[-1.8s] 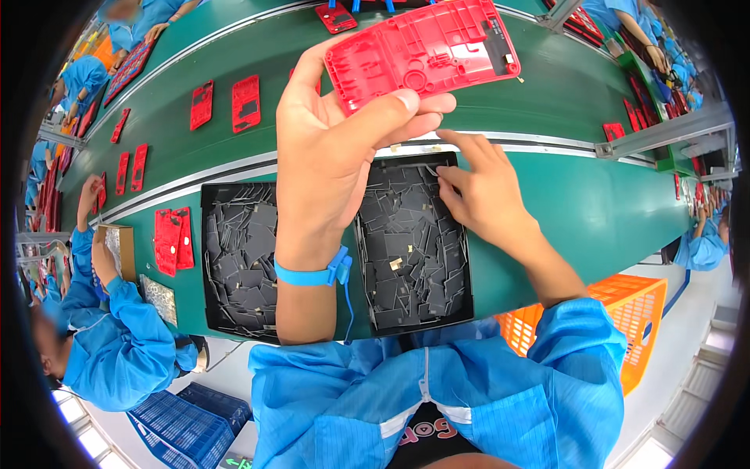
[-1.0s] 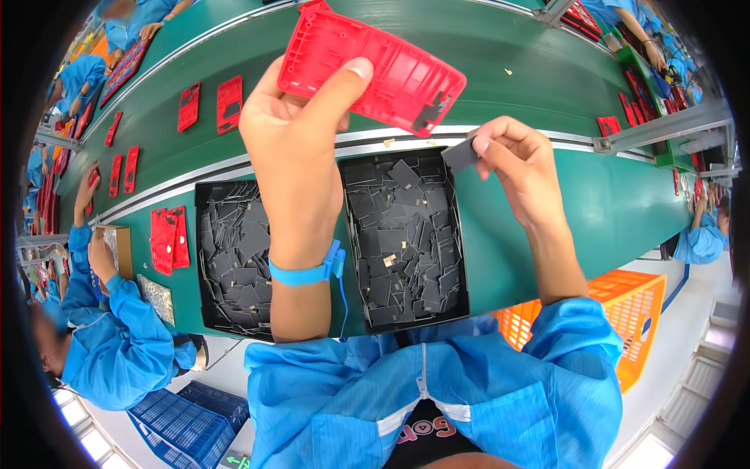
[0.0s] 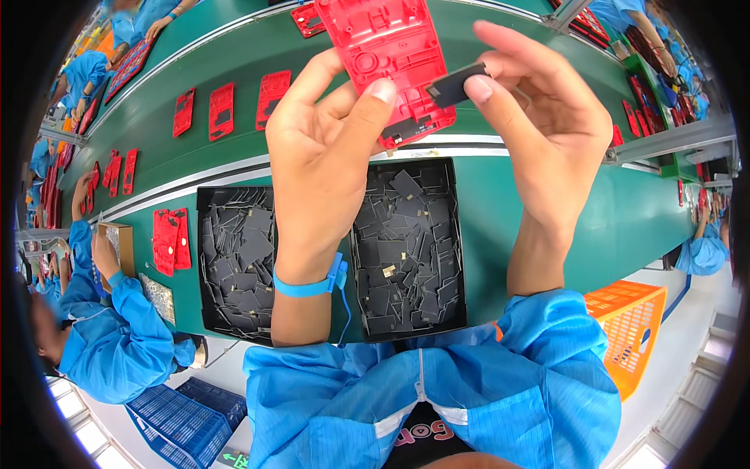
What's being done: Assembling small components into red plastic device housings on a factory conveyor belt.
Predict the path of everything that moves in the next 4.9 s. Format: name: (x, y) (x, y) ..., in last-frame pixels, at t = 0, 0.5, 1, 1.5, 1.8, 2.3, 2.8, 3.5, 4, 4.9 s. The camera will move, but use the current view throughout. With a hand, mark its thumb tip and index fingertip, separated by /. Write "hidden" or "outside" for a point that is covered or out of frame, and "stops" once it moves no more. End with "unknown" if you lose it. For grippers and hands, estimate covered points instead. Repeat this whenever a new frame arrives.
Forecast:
red plastic housing: (389, 61) (395, 59) (377, 63) (352, 67) (378, 80) (429, 57) (447, 80) stops
flat black rectangular pad: (457, 86) (435, 85) (413, 87) (395, 87) (417, 111) (437, 79) (450, 83) stops
left hand: (386, 85)/(381, 43) (394, 90)/(382, 45) (388, 86)/(370, 47) (387, 95)/(354, 47) (410, 116)/(383, 56) (414, 110)/(386, 57) (375, 78)/(365, 48) (379, 108)/(381, 97) (275, 214)/(273, 207) (294, 274)/(300, 258)
right hand: (474, 86)/(473, 48) (466, 85)/(465, 64) (441, 97)/(448, 66) (422, 104)/(429, 76) (435, 122)/(446, 126) (458, 60)/(462, 84) (528, 85)/(530, 83) (631, 163)/(632, 169) (622, 149)/(634, 140) (718, 233)/(713, 226)

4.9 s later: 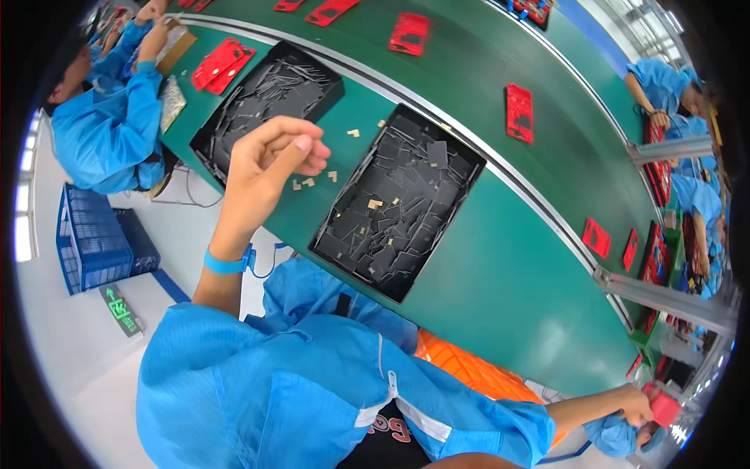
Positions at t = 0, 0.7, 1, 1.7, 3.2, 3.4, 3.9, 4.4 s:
red plastic housing: (662, 407) (384, 131) (402, 102) (435, 106) (452, 127) (447, 126) (443, 124) (420, 134)
flat black rectangular pad: hidden hidden hidden (470, 169) (462, 160) (457, 158) (451, 155) (440, 170)
left hand: (310, 138)/(322, 135) (380, 120)/(397, 120) (391, 94)/(414, 93) (428, 114)/(434, 100) (438, 146)/(448, 125) (435, 147)/(445, 125) (435, 147)/(449, 121) (435, 161)/(452, 123)
right hand: (650, 417)/(649, 409) (460, 157)/(470, 149) (454, 165)/(461, 138) (485, 176)/(493, 177) (473, 176)/(480, 159) (470, 176)/(478, 159) (454, 178)/(468, 156) (443, 180)/(446, 181)

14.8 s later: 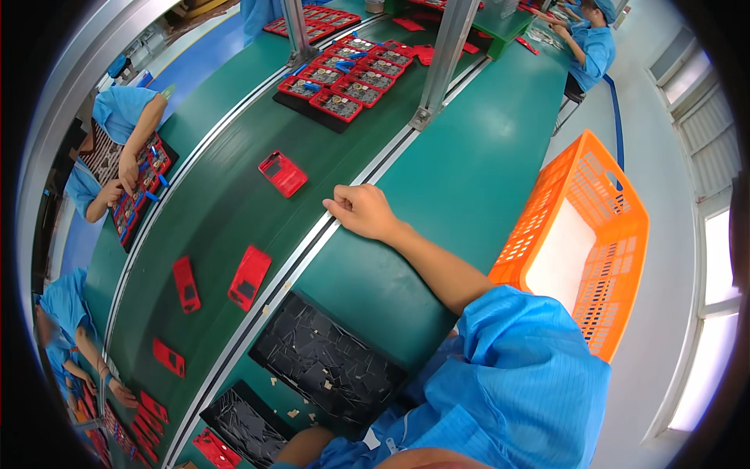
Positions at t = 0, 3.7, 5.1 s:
left hand: outside outside (213, 410)/(226, 403)
right hand: (329, 205)/(348, 210) (472, 80)/(457, 93) (421, 77)/(428, 57)

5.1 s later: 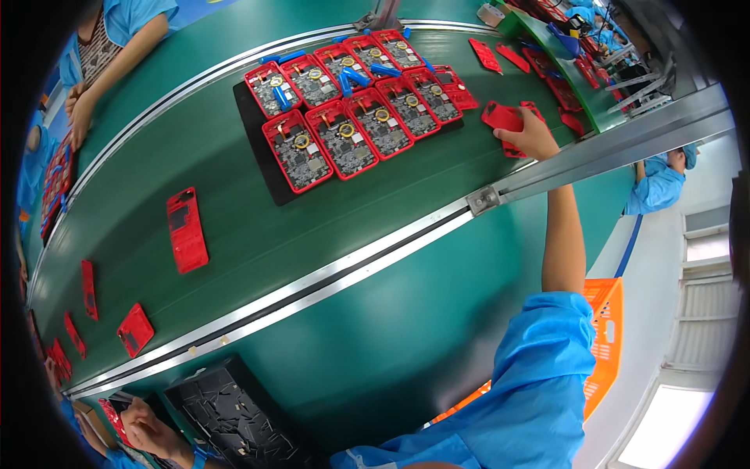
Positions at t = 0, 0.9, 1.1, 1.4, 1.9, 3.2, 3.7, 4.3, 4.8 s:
red plastic housing: (504, 117) (556, 143) (592, 194) (403, 307) (366, 276) (180, 447) (159, 427) (161, 418) (165, 432)
red plastic housing: hidden hidden (594, 217) (367, 395) (263, 432) stops
red plastic housing: hidden hidden (593, 193) (412, 311) (366, 304) (310, 447) stops
flat black rectangular pad: hidden hidden hidden hidden hidden hidden (186, 415) (219, 447) (203, 452)
left hand: (127, 422)/(140, 415) (131, 423)/(141, 417) (147, 415)/(159, 410) (160, 378)/(160, 373) (218, 418)/(210, 415) (158, 440)/(161, 425) (136, 424)/(138, 407) (154, 427)/(151, 397) (191, 450)/(160, 424)
right hand: (495, 133)/(513, 112) (546, 135)/(554, 142) (581, 185)/(580, 193) (402, 327)/(418, 292) (356, 295)/(387, 275) (185, 429)/(153, 415) (191, 415)/(182, 410) (236, 445)/(222, 460) (232, 459)/(213, 463)

